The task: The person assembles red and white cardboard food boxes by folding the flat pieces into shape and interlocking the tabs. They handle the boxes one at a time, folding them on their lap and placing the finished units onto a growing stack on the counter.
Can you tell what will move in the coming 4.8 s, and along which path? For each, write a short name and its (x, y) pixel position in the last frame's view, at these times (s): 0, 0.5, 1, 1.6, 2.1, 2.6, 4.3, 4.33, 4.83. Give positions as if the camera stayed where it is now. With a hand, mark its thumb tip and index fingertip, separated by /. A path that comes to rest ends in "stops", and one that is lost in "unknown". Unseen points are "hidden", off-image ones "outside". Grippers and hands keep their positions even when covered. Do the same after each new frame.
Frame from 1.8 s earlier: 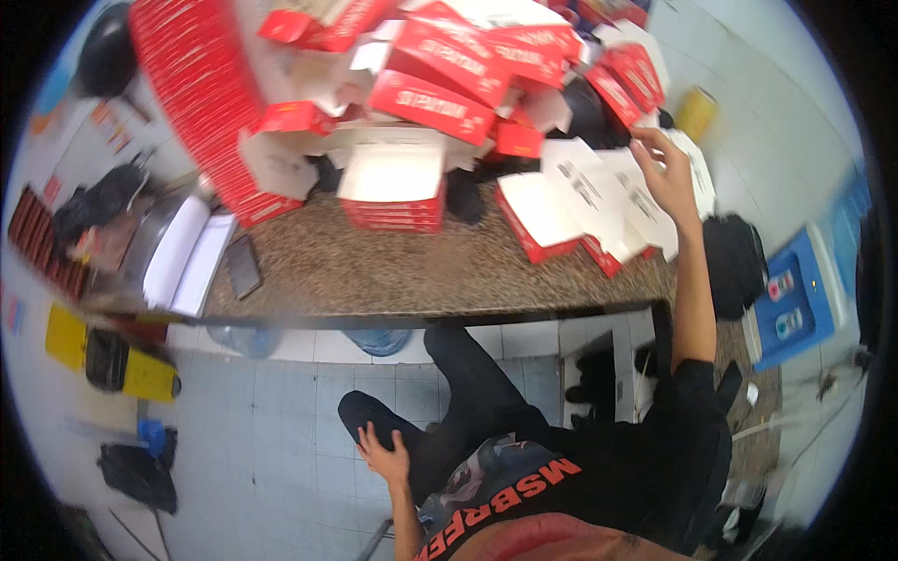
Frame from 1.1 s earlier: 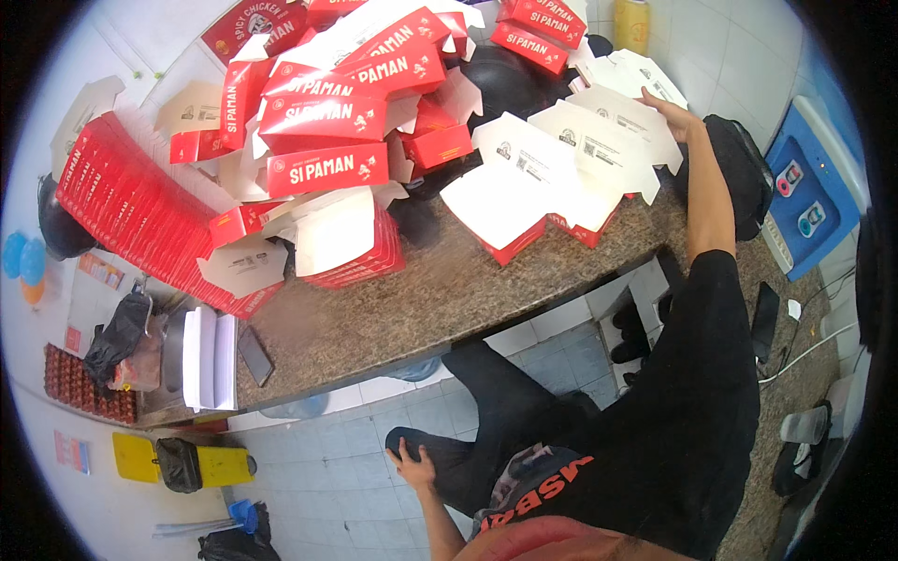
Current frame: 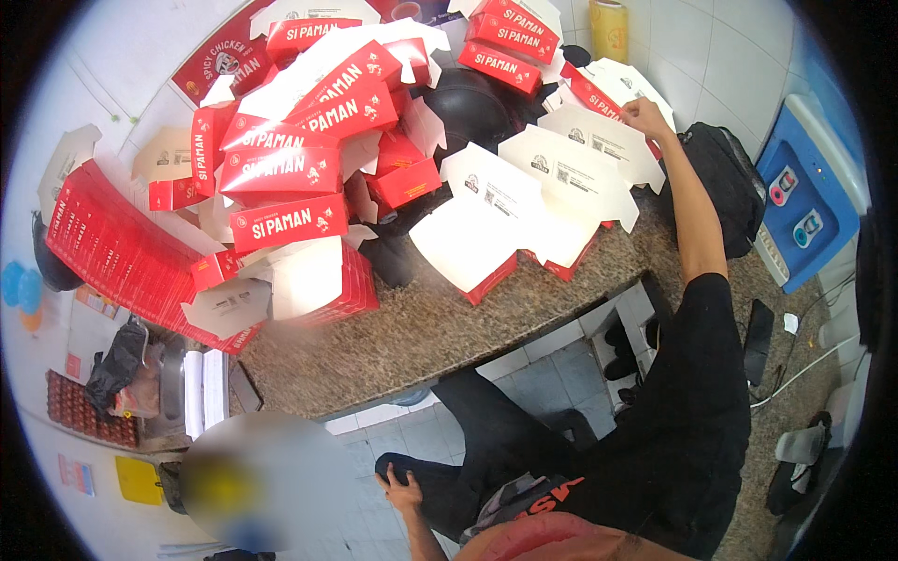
red and white cardboard food box: (592, 95) (622, 90) (526, 43) outside (415, 532) (459, 497) (385, 505) (389, 505) (435, 499)
left hand: (411, 474)/(389, 465) (412, 475)/(386, 467) (409, 486)/(400, 487) (418, 538)/(408, 522) (480, 495)/(491, 487) (488, 491)/(502, 489) (421, 519)/(377, 518) (419, 518)/(374, 518) (420, 514)/(395, 506)
right hand: (617, 115)/(620, 115) (641, 77)/(648, 73) (599, 31)/(593, 8) (431, 483)/(418, 491) (480, 487)/(472, 479) (485, 473)/(499, 463) (435, 500)/(429, 489) (438, 502)/(433, 492) (431, 516)/(423, 508)

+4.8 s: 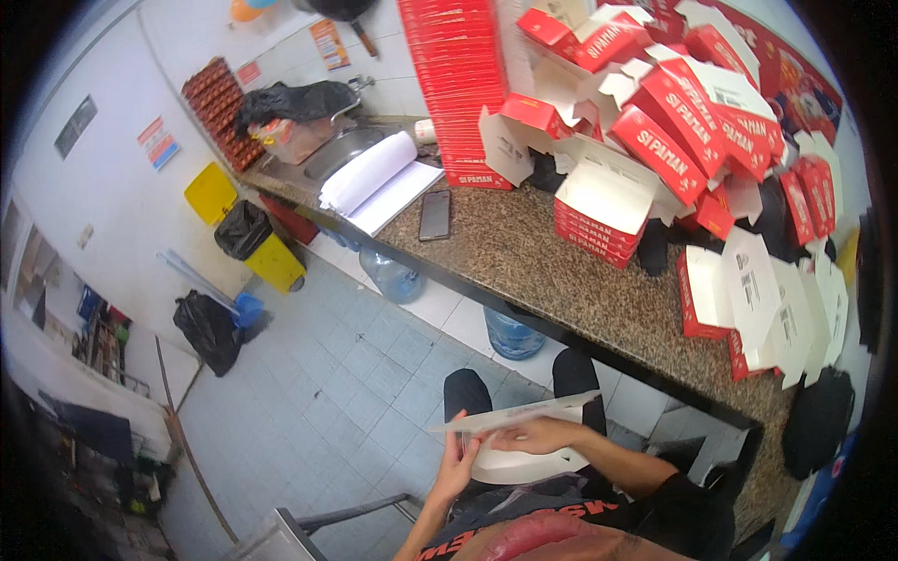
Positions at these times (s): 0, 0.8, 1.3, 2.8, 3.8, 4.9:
red and white cardboard food box: (522, 440) (538, 428) (510, 444) (482, 435) (516, 404) (522, 411)
left hand: (479, 440)/(462, 414) (502, 448)/(501, 415) (518, 492)/(527, 479) (484, 470)/(482, 458) (483, 420)/(459, 390) (497, 431)/(477, 402)
right hand: (497, 450)/(488, 438) (551, 464)/(549, 457) (521, 480)/(522, 464) (505, 441)/(502, 429) (523, 408)/(527, 404) (513, 422)/(526, 420)

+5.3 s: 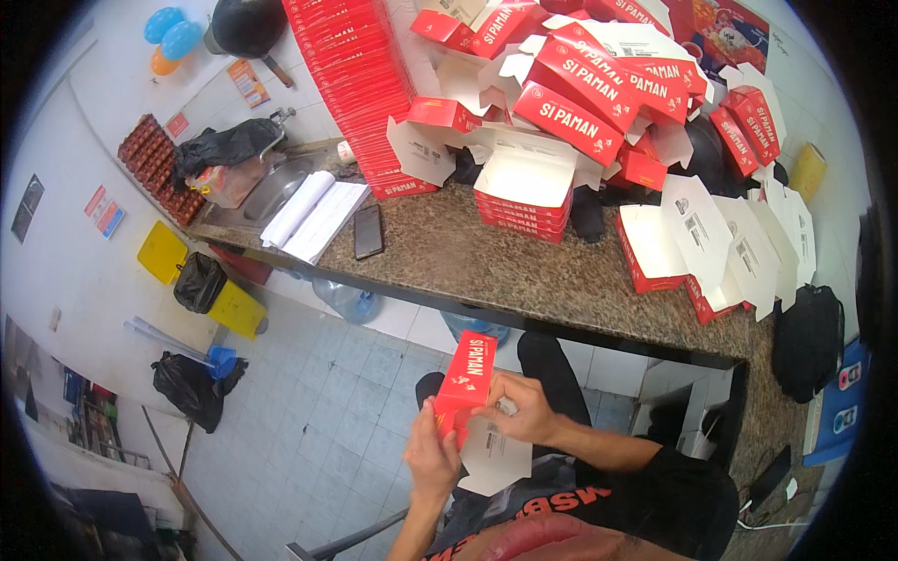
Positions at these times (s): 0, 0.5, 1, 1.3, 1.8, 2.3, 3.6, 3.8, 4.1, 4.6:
red and white cardboard food box: (478, 404) (458, 274) outside outside (514, 7) stops
red and white cardboard food box: (794, 227) (794, 227) (794, 227) (794, 227) (794, 227) (808, 208) (486, 470) (498, 465) (499, 470) (407, 390)
left hand: (451, 428)/(423, 404) (457, 419)/(425, 397) (476, 437)/(465, 424) (468, 443)/(458, 429) (461, 441)/(454, 426) (461, 438)/(454, 423) (530, 462)/(537, 466) (544, 446)/(556, 451) (542, 449)/(548, 460) (468, 421)/(434, 402)
right hand: (476, 410)/(486, 406) (480, 378)/(462, 341) outside (662, 41)/(659, 23) (773, 239)/(778, 236) (794, 220)/(797, 222) (533, 444)/(533, 435) (559, 419)/(567, 417) (544, 431)/(557, 430) (489, 415)/(485, 420)

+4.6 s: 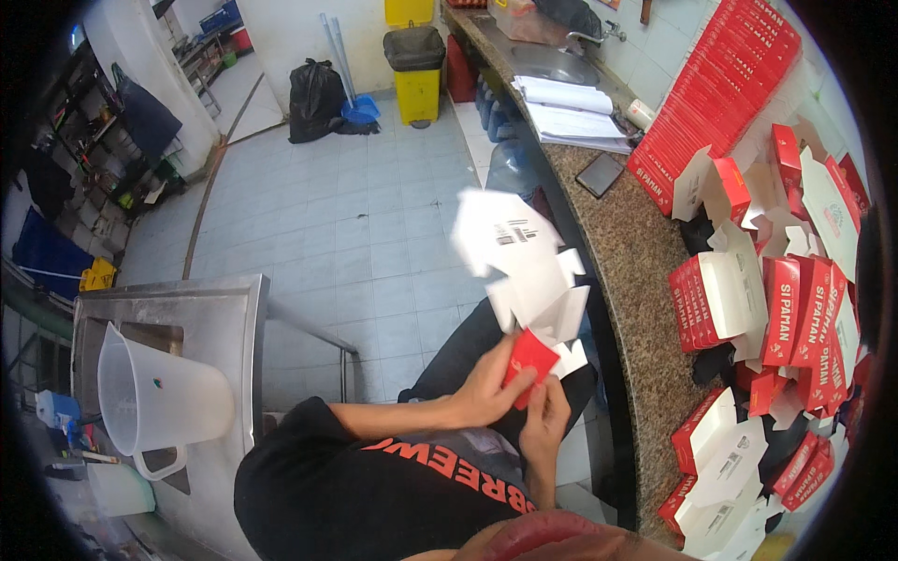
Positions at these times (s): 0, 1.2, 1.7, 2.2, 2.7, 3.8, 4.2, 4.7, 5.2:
red and white cardboard food box: (530, 302) (560, 337) (549, 328) (535, 354) (512, 360) (520, 388) (526, 399) (510, 394) (545, 365)
left hand: (534, 372)/(529, 331) (504, 355)/(513, 320) (510, 350)/(519, 332) (518, 361)/(510, 324) (475, 352)/(485, 363) (469, 412)/(470, 417) (490, 424)/(482, 435) (492, 376)/(487, 398) (496, 414)/(504, 396)
right hand: (545, 385)/(532, 383) (526, 363)/(534, 361) (543, 352)/(551, 345) (525, 348)/(524, 331) (548, 453)/(547, 415) (537, 408)/(543, 404) (514, 400)/(516, 392) (517, 397)/(515, 395) (498, 414)/(509, 407)

